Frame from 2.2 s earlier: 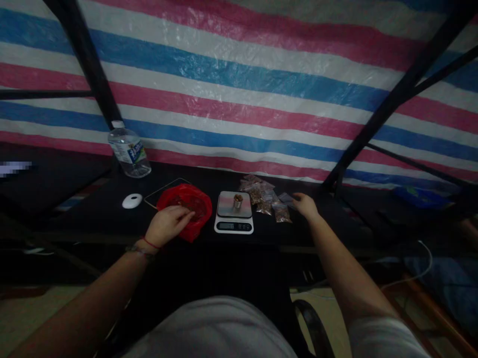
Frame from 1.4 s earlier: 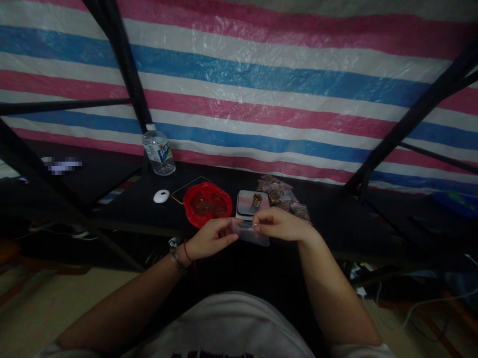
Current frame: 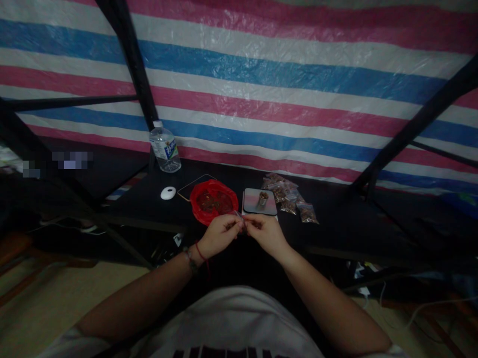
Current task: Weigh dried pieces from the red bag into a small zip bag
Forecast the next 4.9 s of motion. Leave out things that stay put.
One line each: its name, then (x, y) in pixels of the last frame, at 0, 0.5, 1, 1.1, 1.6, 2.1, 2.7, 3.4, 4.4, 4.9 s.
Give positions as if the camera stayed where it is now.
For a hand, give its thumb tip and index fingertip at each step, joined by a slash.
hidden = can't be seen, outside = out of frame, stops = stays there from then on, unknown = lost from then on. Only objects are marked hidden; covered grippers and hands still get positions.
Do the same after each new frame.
small clear zip bag: (241, 222) (246, 220) (238, 219) (237, 219) (237, 234) (226, 214) (224, 209) (220, 208) (205, 201) (186, 195)
small clear measuring cup: (262, 200) (262, 200) (262, 200) (262, 200) (262, 200) (264, 199) (245, 198) (234, 200) (248, 188) (255, 195)
left hand: (243, 224)/(242, 232) (237, 230)/(237, 238) (241, 233)/(239, 241) (243, 236)/(240, 243) (244, 243)/(249, 223) (234, 223)/(231, 202) (231, 217)/(229, 199) (231, 213)/(227, 198) (203, 193)/(205, 184) (181, 182)/(179, 176)
right hand: (245, 224)/(238, 220) (255, 222)/(254, 223) (247, 231)/(239, 234) (247, 229)/(237, 229) (240, 235)/(236, 237) (262, 201)/(268, 191) (240, 206)/(244, 192) (232, 209)/(227, 199) (247, 195)/(245, 183) (254, 199)/(253, 188)

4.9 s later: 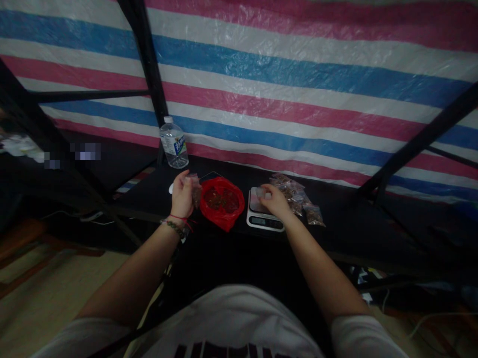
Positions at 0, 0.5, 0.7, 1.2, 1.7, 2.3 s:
small clear zip bag: (195, 191) (184, 186) (198, 190) hidden hidden hidden
small clear measuring cup: (262, 194) (230, 199) (231, 201) (228, 199) (227, 199) (220, 200)
red plastic bag of dried pieces: (222, 202) (222, 202) (222, 202) (216, 202) (213, 201) (212, 203)
left hand: (190, 178)/(188, 172) (192, 185)/(187, 172) (206, 194)/(206, 183) (212, 206)/(214, 206) (203, 199)/(201, 197) (207, 200)/(208, 198)
right hand: (261, 198)/(260, 187) (230, 206)/(228, 198) (231, 205)/(229, 200) (231, 203)/(227, 202) (230, 202)/(225, 201) (223, 206)/(217, 201)

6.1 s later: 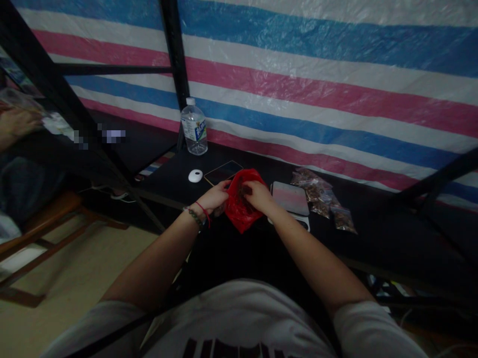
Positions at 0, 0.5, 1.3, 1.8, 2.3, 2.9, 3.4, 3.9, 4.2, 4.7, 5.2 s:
small clear zip bag: (220, 209) (221, 209) (212, 205) (217, 204) (218, 205) (218, 207) (217, 209) (206, 196) (219, 190) (216, 199) (215, 203)
left hand: (236, 197)/(237, 183) (236, 201)/(245, 185) (228, 188)/(225, 190) (231, 185)/(231, 184) (231, 185)/(231, 185) (231, 193)/(233, 190) (233, 195)/(238, 190) (233, 179)/(229, 181) (241, 185)/(242, 183) (240, 185)/(240, 186) (236, 187)/(238, 185)
right hand: (247, 194)/(241, 187) (241, 196)/(239, 187) (244, 196)/(242, 187) (243, 192)/(239, 185) (239, 192)/(235, 189) (250, 195)/(246, 192) (245, 194)/(243, 191) (244, 195)/(242, 188) (242, 196)/(241, 189) (242, 189)/(245, 185) (239, 203)/(237, 197)

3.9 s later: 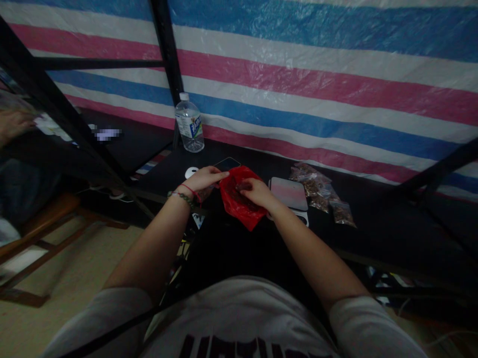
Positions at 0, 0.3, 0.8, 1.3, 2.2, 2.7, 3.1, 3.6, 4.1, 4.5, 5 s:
small clear zip bag: (203, 194) (216, 187) (214, 196) (213, 200) (211, 204) (213, 202) stops
left hand: (230, 176)/(226, 178) (239, 181)/(240, 180) (237, 181)/(238, 183) (233, 183)/(236, 181) (232, 192)/(232, 188) (231, 183)/(231, 183) (232, 185)/(231, 184) (232, 186)/(232, 182) (236, 187)/(239, 182) stops
right hand: (242, 192)/(240, 184) (240, 193)/(239, 186) (240, 186)/(243, 182) (237, 199)/(234, 193) (238, 193)/(241, 189) (238, 196)/(237, 192) (237, 195)/(238, 193) (243, 193)/(243, 187) (245, 193)/(244, 189) (250, 194)/(247, 189) (245, 195)/(242, 190)

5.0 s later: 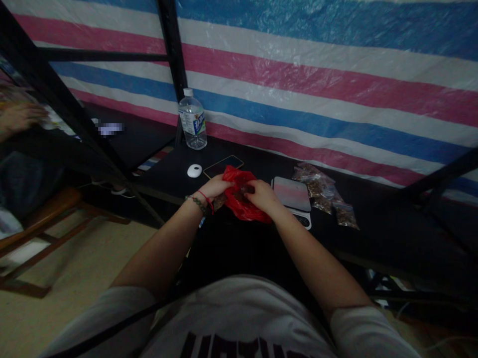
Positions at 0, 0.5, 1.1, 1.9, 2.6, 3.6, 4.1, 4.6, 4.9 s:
small clear measuring cup: (247, 190) (250, 182) (259, 182) (259, 193) (260, 199) (304, 186) (250, 190) (247, 191) (247, 194)
left hand: (237, 185)/(239, 181) (231, 174)/(232, 175) (235, 181)/(232, 179) (228, 203)/(236, 206) (236, 204)/(230, 208) (235, 213)/(235, 201) (236, 218)/(238, 201) (232, 194)/(235, 196) (231, 197)/(233, 198)
right hand: (247, 194)/(244, 189) (248, 185)/(249, 179) (256, 186)/(259, 180) (257, 198)/(258, 191) (257, 204)/(258, 195) (298, 190)/(302, 179) (246, 197)/(244, 184) (245, 199)/(242, 190) (245, 202)/(244, 190)

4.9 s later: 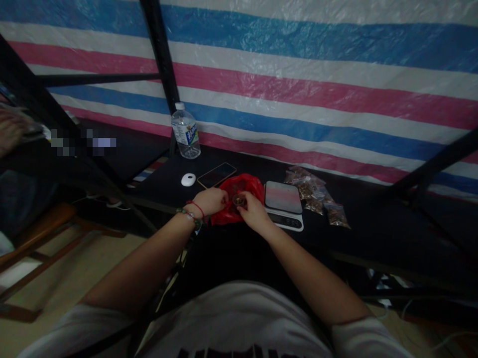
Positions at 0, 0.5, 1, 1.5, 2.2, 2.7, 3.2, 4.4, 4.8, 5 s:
small clear zip bag: hidden (206, 211) (210, 212) (201, 215) (204, 210) (229, 211) (270, 213) (278, 211) (282, 207) (279, 216)
small clear measuring cup: (239, 200) (242, 199) (245, 198) (238, 208) (295, 191) (290, 196) stops
left hand: (224, 204)/(227, 204) (228, 192)/(228, 191) (231, 190)/(235, 186) (217, 196)/(219, 196) (225, 188)/(224, 186) (218, 173)/(214, 166) (266, 203)/(278, 187) (269, 213)/(266, 208) (270, 209)/(272, 199) (275, 224)/(273, 205)
right hand: (239, 208)/(237, 196) (241, 205)/(240, 195) (242, 205)/(242, 195) (237, 215)/(235, 203) (289, 196)/(293, 187) (287, 198)/(293, 189) (271, 222)/(270, 214) (292, 213)/(287, 209) (296, 209)/(289, 203) (294, 211)/(284, 207)

